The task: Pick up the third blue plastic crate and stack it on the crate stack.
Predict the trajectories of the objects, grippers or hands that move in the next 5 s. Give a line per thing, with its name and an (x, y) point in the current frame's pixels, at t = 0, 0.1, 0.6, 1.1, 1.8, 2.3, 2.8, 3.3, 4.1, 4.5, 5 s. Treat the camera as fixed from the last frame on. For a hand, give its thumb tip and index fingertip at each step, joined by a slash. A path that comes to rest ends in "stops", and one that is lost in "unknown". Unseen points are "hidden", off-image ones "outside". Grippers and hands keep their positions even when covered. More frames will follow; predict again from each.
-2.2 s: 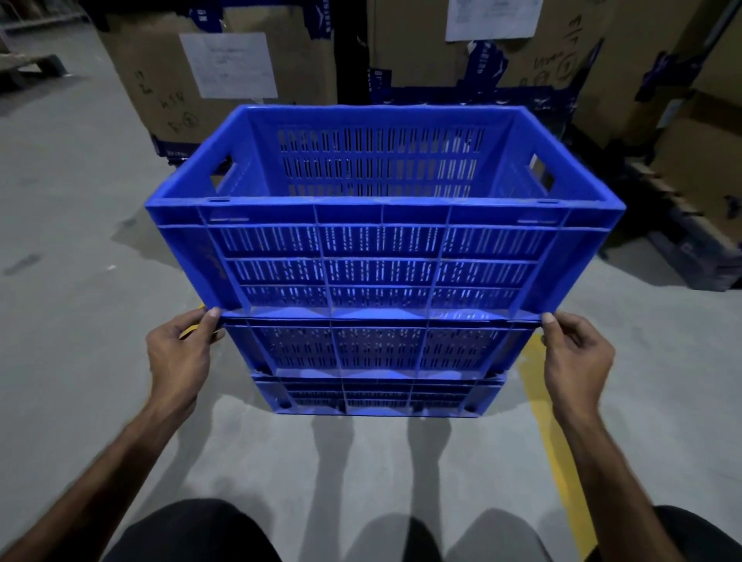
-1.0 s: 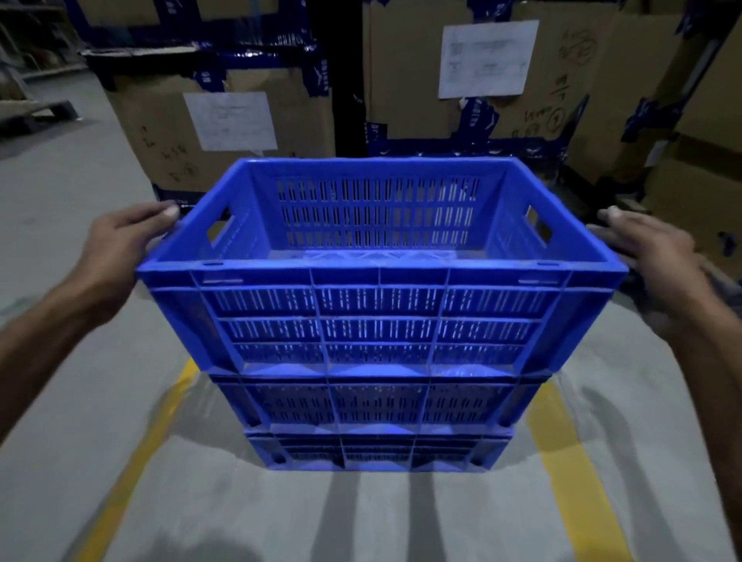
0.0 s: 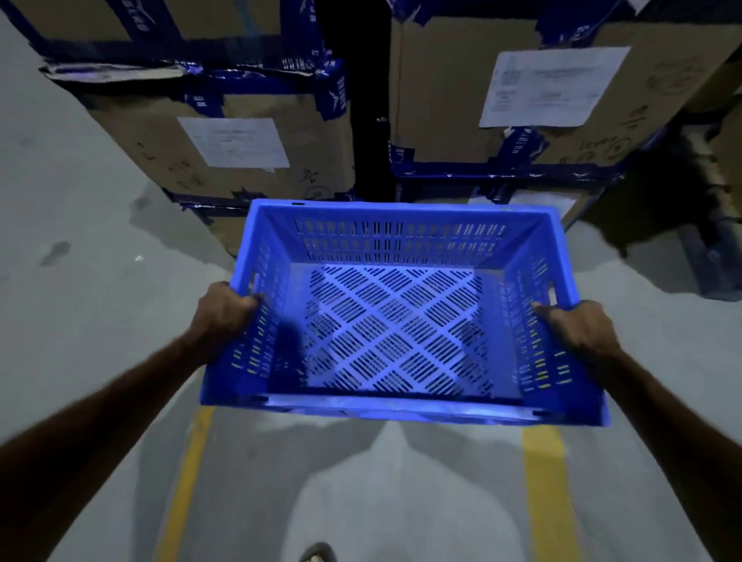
blue perforated plastic crate: (400, 313) (399, 311) (406, 306) (397, 311) (399, 288) (404, 310) (404, 311) (398, 322) (415, 315) stops
right hand: (532, 304)/(552, 323) (533, 302)/(555, 320) (537, 304)/(557, 326) (537, 299)/(553, 323) (502, 297)/(529, 278) (349, 428)/(379, 401) (361, 421)/(382, 402) (365, 426)/(379, 404) (377, 457)/(410, 368) outside unknown

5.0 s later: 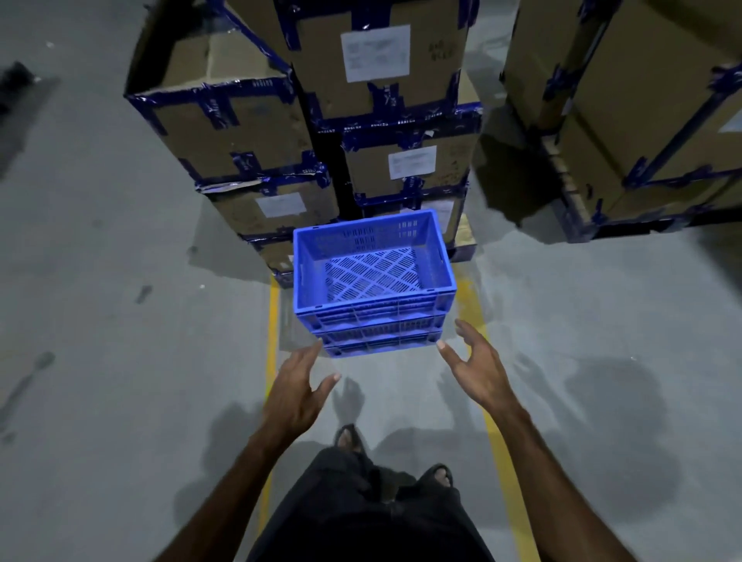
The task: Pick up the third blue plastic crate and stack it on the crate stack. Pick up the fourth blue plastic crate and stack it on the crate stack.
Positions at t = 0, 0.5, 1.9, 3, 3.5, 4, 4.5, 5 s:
left hand: (337, 374)/(321, 341) (314, 431)/(301, 387) outside unknown
right hand: (439, 342)/(455, 318) (424, 427)/(450, 397) unknown

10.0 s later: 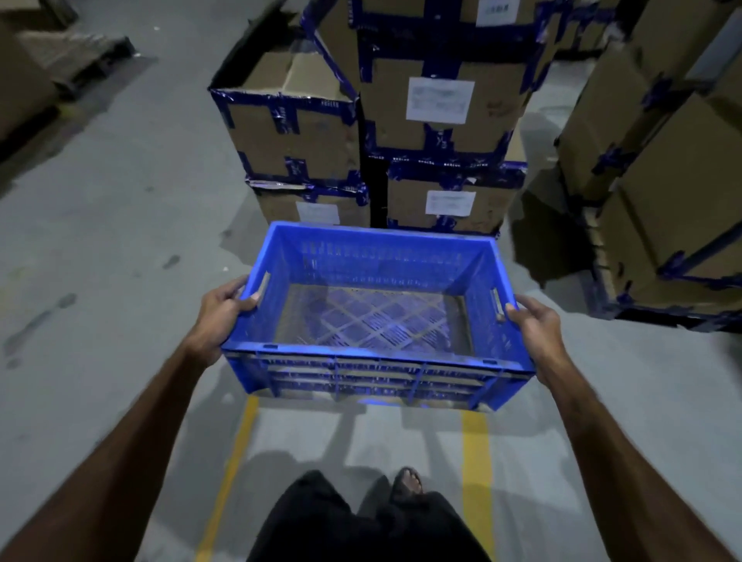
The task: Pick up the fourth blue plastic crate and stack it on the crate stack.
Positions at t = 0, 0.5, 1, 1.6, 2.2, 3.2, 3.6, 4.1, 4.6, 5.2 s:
blue perforated crate with dusty base: (378, 316) (368, 250) (376, 233) (381, 237) (379, 240) (383, 249) (386, 251) (392, 255) stops
left hand: (260, 297)/(265, 277) (280, 237)/(285, 221) (307, 222)/(306, 211) (329, 255)/(319, 243) (305, 261)/(307, 261) (282, 282)/(299, 274) (284, 290)/(301, 280) (292, 301)/(300, 295) (291, 305)/(297, 301) (292, 306)/(297, 302)
right hand: (504, 311)/(501, 300) (475, 256)/(479, 256) (464, 249)/(469, 251) (450, 275)/(461, 265) (443, 296)/(442, 294) (448, 313)/(453, 325) (454, 312)/(461, 326) (463, 313)/(470, 320) stops

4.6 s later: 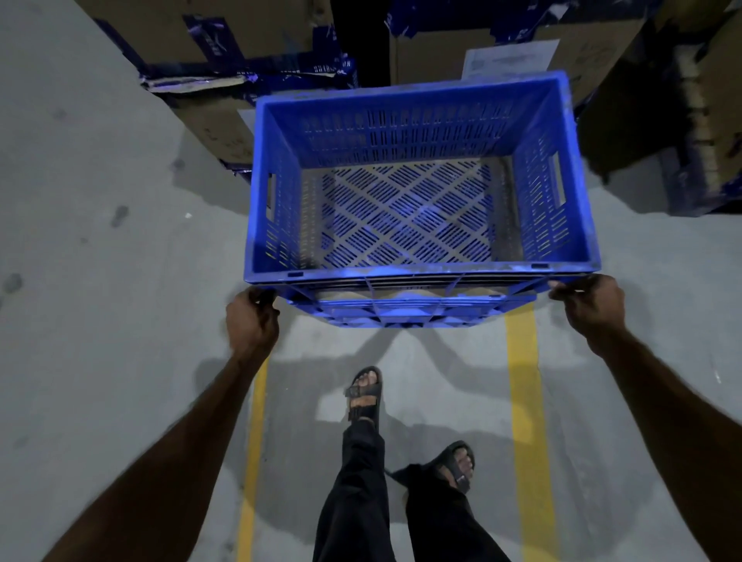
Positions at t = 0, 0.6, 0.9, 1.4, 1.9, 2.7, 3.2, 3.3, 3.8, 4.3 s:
left hand: (265, 306)/(275, 293) (266, 308)/(275, 294) (265, 308)/(278, 291) (265, 310)/(283, 291) (220, 276)/(243, 257) (278, 203)/(274, 204) (280, 202)/(274, 205) (278, 204)/(273, 208) (280, 198)/(271, 208) (279, 201)/(267, 215)
right hand: (551, 282)/(551, 288) (550, 286)/(553, 290) (549, 285)/(550, 291) (550, 284)/(553, 295) (599, 239)/(585, 251) (537, 176)/(555, 206) (545, 189)/(559, 216) (546, 191)/(561, 217) (542, 189)/(561, 214) (539, 179)/(551, 212)

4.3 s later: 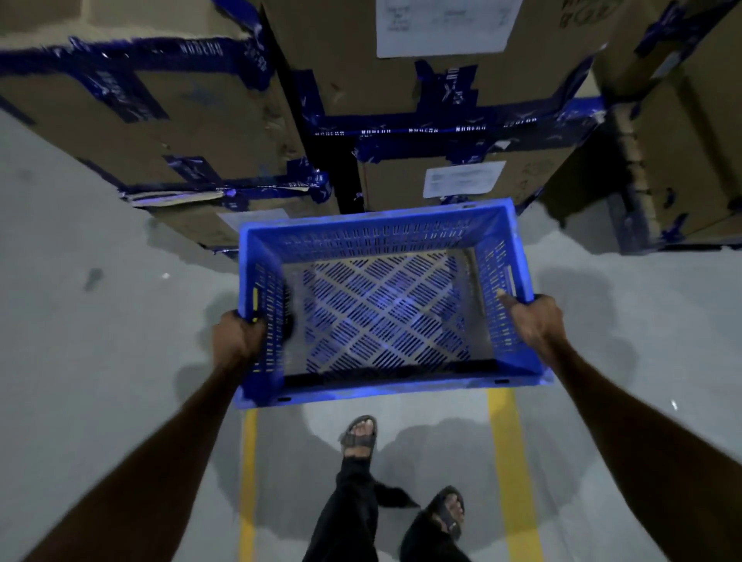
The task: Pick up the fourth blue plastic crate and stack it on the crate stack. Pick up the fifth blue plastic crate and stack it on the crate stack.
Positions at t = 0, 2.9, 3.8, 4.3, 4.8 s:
left hand: (266, 318)/(255, 327) (357, 299)/(332, 250) outside outside outside
right hand: (498, 290)/(512, 313) (482, 394)/(460, 408) outside/(500, 545) outside outside

